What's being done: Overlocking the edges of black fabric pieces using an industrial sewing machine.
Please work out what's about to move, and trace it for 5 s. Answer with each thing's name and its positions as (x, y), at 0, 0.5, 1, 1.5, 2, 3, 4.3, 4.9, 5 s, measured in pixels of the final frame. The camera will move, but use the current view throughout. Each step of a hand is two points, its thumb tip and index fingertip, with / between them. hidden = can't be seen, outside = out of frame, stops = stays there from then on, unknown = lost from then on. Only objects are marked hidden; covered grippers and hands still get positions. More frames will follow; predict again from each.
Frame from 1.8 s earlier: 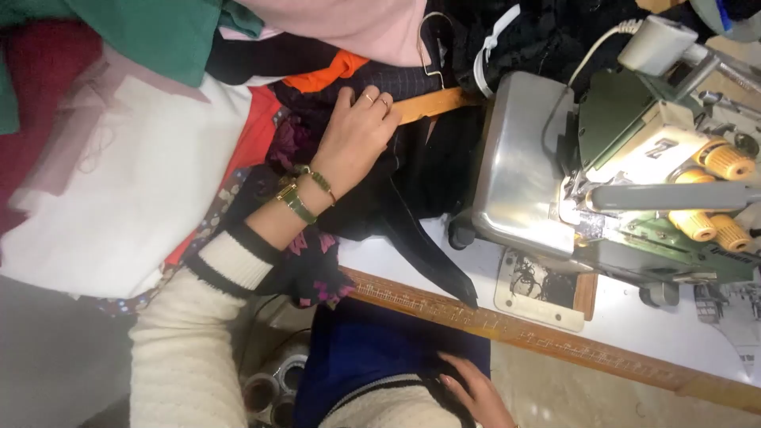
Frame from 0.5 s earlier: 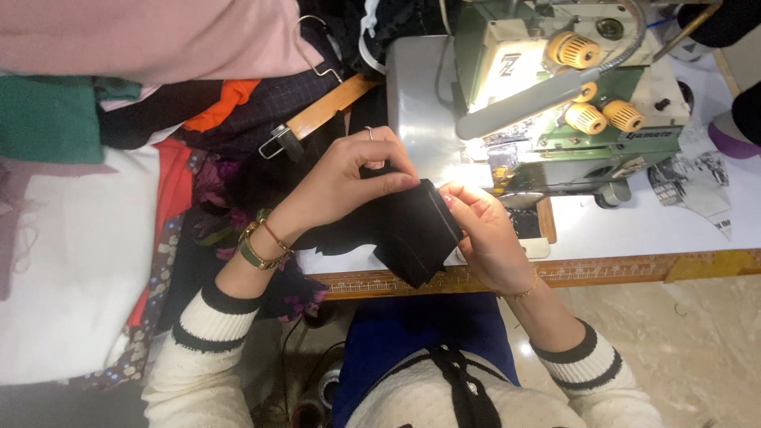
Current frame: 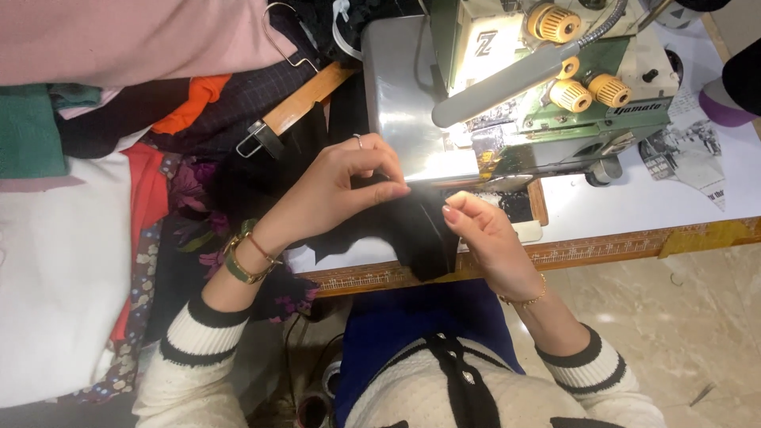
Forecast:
black fabric piece: (422, 235) (448, 226) (461, 249) (444, 210) (438, 174) (473, 241) (447, 227) (451, 215) (452, 214)
black fabric piece: (363, 224) (294, 203) (306, 178) stops
left hand: (406, 191)/(408, 192) (252, 149)/(250, 149) (431, 242)/(425, 175) (396, 180)/(380, 182) (389, 133)/(374, 150) (376, 267)/(376, 262) (476, 243)/(462, 179) (483, 229)/(462, 170) (486, 230)/(465, 168)
right hand: (451, 211)/(438, 217) (484, 188)/(480, 202) (446, 219)/(437, 222) (543, 229)/(547, 236) (600, 209)/(604, 203) (633, 223)/(639, 217) (458, 242)/(437, 255) (456, 229)/(439, 245) (456, 227)/(439, 243)

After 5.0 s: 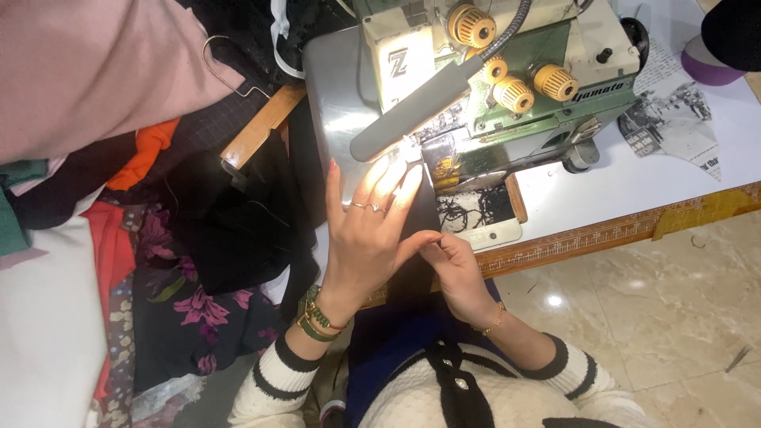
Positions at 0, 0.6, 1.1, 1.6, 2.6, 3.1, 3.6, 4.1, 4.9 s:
black fabric piece: (419, 220) (416, 222) (419, 221) (415, 215) (399, 172) (392, 167) (388, 168) stops
left hand: (449, 236)/(418, 174) (445, 239)/(419, 181) (447, 236)/(421, 179) (447, 244)/(425, 185) (445, 244)/(424, 189) (453, 245)/(426, 187) (478, 248)/(443, 185) (477, 253)/(444, 188) (468, 252)/(435, 189)
right hand: (430, 231)/(415, 249) (431, 233)/(414, 253) (429, 234)/(409, 251) (426, 227)/(406, 232) (424, 223)/(417, 224) (436, 217)/(427, 218) (445, 213)/(432, 227) (436, 216)/(422, 224) (419, 213)/(403, 216)

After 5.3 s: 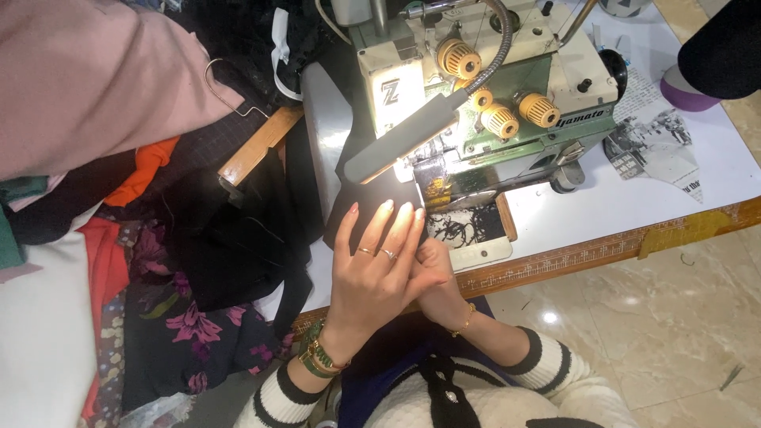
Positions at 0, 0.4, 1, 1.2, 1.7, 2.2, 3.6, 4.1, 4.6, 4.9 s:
black fabric piece: (373, 190) (359, 186) (336, 145) (336, 130) (331, 158) (337, 160) (334, 158) (324, 137) (315, 170) (325, 185)
left hand: (454, 279)/(424, 218) (443, 283)/(417, 217) (416, 224)/(380, 189) (412, 205)/(372, 168) (407, 230)/(375, 191) (430, 255)/(415, 208) (423, 249)/(403, 208) (414, 216)/(374, 191) (420, 235)/(375, 199) (419, 236)/(378, 204)
right hand: (402, 237)/(386, 238) (392, 240)/(376, 242) (391, 246)/(377, 246) (391, 252)/(373, 253) (425, 234)/(401, 237) (426, 246)/(416, 251) (418, 230)/(402, 234) (409, 240)/(394, 243) (390, 261)/(383, 244) (373, 246)/(365, 240)

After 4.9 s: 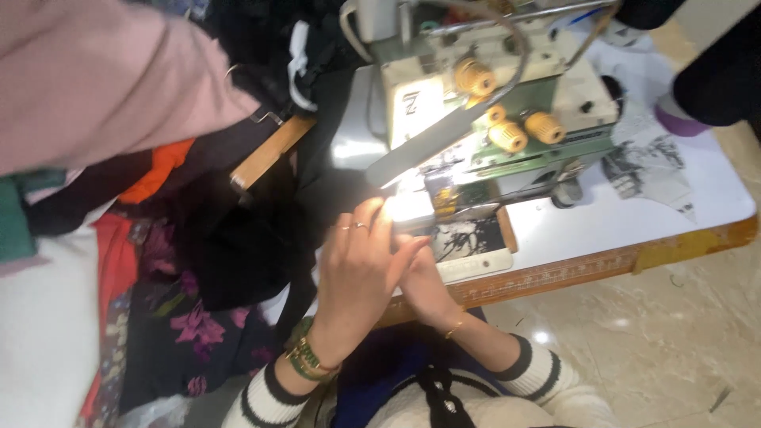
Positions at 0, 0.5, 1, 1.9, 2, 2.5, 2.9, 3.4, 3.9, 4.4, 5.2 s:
black fabric piece: (335, 190) (378, 220) (384, 217) (363, 225) (367, 223) (382, 220) (385, 220) (383, 217) (386, 216) (379, 207) (359, 172)
left hand: (426, 242)/(387, 210) (412, 242)/(382, 196) (412, 244)/(388, 198) (411, 251)/(390, 207) (415, 252)/(395, 207) (431, 249)/(415, 202) (430, 242)/(414, 204) (437, 254)/(419, 215) (439, 256)/(421, 215) (440, 263)/(425, 221) (440, 254)/(408, 211)
right hand: (378, 252)/(370, 247) (404, 245)/(405, 258) (395, 251)/(397, 267) (399, 252)/(385, 235) (399, 251)/(389, 229) (417, 253)/(403, 244) (422, 252)/(418, 266) (422, 258)/(421, 281) (424, 262)/(415, 277) (415, 251)/(402, 254) (407, 247)/(397, 263)

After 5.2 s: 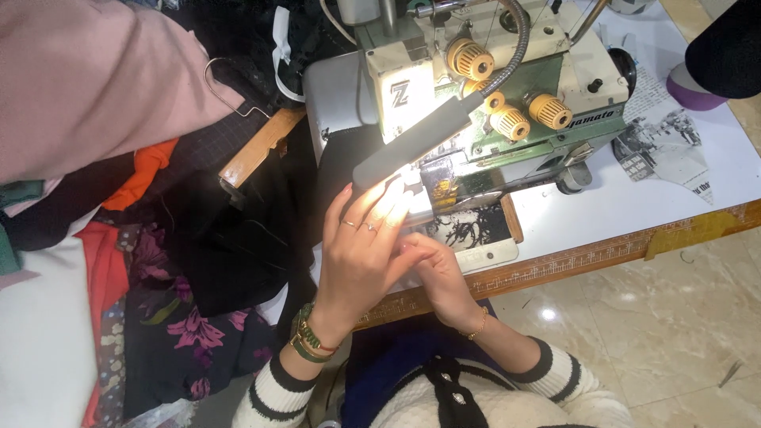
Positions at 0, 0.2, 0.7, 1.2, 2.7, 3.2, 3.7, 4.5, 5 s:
black fabric piece: (351, 166) (345, 155) (327, 179) (310, 205) (319, 202) (331, 200) (329, 196) (333, 193) (316, 196)
left hand: (440, 250)/(405, 206) (427, 232)/(395, 196) (428, 228)/(380, 197) (338, 158)/(314, 119) (315, 146)/(321, 159) (301, 134)/(307, 146) (291, 131)/(306, 139) (271, 127)/(288, 136) (258, 123)/(269, 133)
right hand: (406, 241)/(396, 259) (395, 250)/(379, 256) (407, 256)/(387, 262) (398, 251)/(380, 257) (391, 257)/(373, 265) (390, 263)/(371, 271) (393, 265)/(377, 274) stops

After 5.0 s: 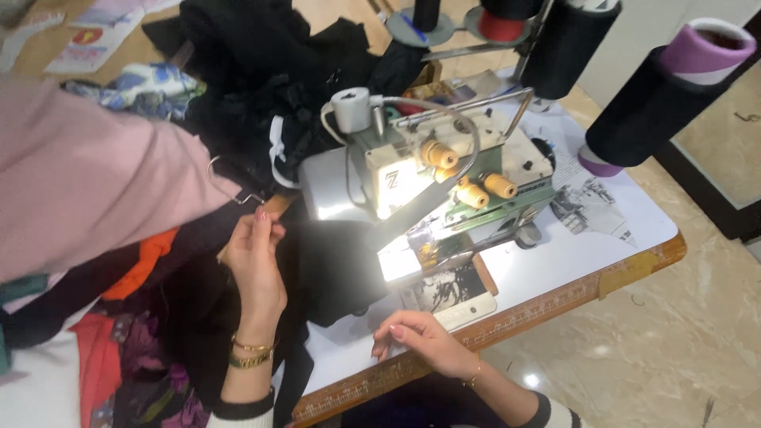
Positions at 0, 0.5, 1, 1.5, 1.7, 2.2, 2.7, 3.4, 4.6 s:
black fabric piece: (333, 269) (326, 270) (324, 279) (317, 283) (317, 281) (244, 345) stops
black fabric piece: (218, 307) (218, 307) (218, 307) (218, 307) (218, 307) (218, 307) (203, 320) (196, 371) (431, 282)
left hand: (263, 212)/(272, 220) (256, 210)/(267, 223) (252, 218)/(266, 225) (255, 225)/(271, 235) (251, 223)/(268, 230) (196, 222)/(202, 204) (209, 314)/(171, 291) (179, 302)/(177, 299) (423, 301)/(422, 284)
right hand: (390, 329)/(375, 342) (390, 331)/(375, 343) (388, 331)/(373, 343) (390, 332)/(376, 343) (391, 330)/(375, 342) (396, 344)/(382, 343) (396, 357)/(376, 338) (278, 365)/(261, 287) (446, 246)/(441, 241)

